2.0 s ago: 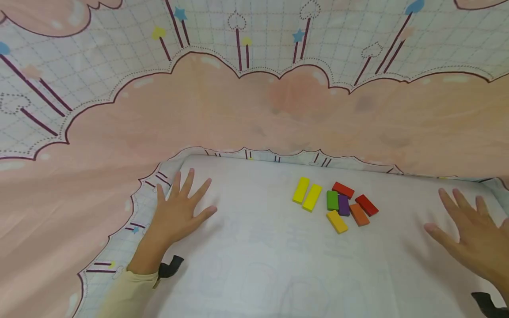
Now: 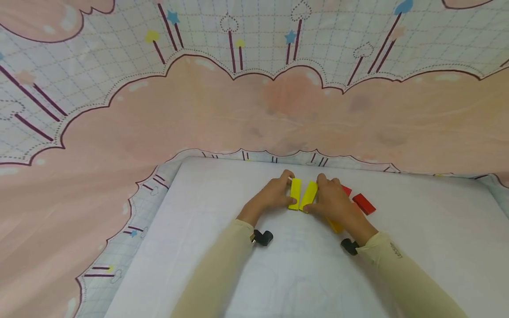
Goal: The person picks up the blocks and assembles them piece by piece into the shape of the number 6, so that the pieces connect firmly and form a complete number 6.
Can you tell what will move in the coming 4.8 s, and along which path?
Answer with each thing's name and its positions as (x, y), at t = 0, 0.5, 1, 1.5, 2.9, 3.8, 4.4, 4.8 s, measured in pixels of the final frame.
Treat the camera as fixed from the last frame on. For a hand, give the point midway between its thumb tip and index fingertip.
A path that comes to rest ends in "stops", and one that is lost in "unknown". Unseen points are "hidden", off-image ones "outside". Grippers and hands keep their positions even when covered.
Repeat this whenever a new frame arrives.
bright yellow block: (295, 193) (270, 201) (257, 207) (259, 205) stops
bright yellow block: (309, 196) (301, 197) (286, 188) (279, 183) (274, 182) stops
left hand: (290, 189) (266, 190) (254, 197) (256, 196) (255, 207) stops
right hand: (304, 197) (299, 189) (285, 181) (279, 176) (272, 179) stops

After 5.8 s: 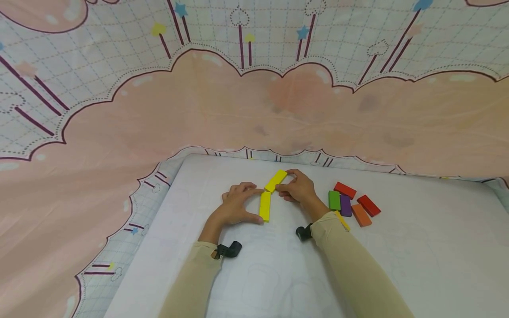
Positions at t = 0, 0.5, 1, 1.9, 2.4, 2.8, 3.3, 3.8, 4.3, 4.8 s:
golden yellow block: (342, 221) (342, 221) (342, 221) (338, 222) (336, 226) (334, 227) (322, 229) (312, 227) (302, 222) (291, 221)
right hand: (275, 179) (288, 178) (322, 201) (335, 227) (334, 232) (332, 228) (318, 224) (309, 221) (300, 216) (290, 214)

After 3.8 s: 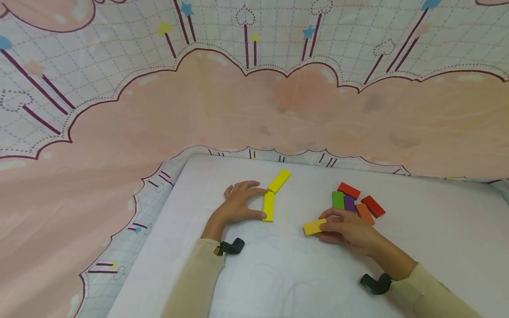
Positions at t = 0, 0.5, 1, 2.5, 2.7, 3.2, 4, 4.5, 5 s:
golden yellow block: (316, 227) (306, 222) (295, 222) (283, 222) stops
right hand: (313, 222) (304, 216) (294, 214) (283, 217) (283, 217) (283, 219) (284, 220) (302, 203) (330, 198)

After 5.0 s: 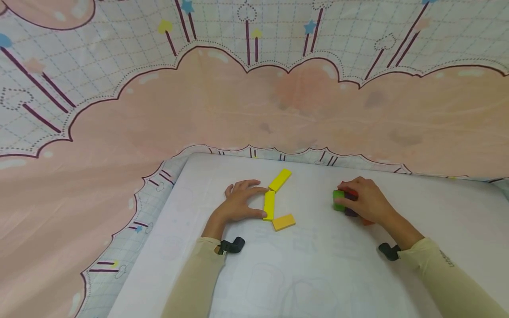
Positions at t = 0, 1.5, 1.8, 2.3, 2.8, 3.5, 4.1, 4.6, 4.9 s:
green block: (339, 201) (336, 204) (329, 210) (324, 217) (315, 223) (309, 225) stops
right hand: (331, 195) (327, 203) (321, 206) (313, 214) (306, 218) (300, 219) (301, 222) stops

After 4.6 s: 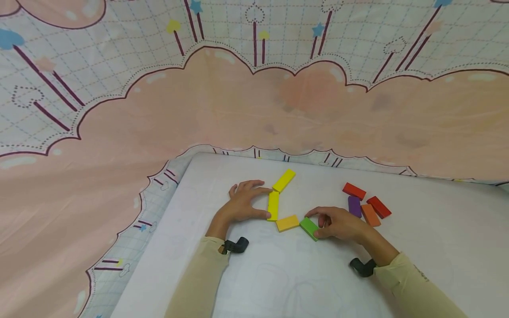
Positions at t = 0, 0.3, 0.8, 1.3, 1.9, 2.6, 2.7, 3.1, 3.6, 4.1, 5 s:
right hand: (303, 226) (304, 227) (304, 227) (305, 228) (305, 228) (305, 229) (305, 228) (306, 226) (328, 208) (358, 202) (367, 206)

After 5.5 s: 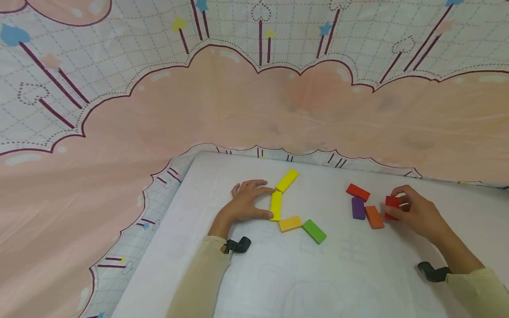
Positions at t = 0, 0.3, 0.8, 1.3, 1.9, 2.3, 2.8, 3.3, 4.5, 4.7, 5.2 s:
red block: (392, 208) (381, 215) (361, 231) (346, 246) (336, 253) (330, 255) (326, 256) stops
right hand: (379, 201) (366, 207) (347, 224) (336, 239) (326, 246) (323, 249) (321, 252) (317, 260) stops

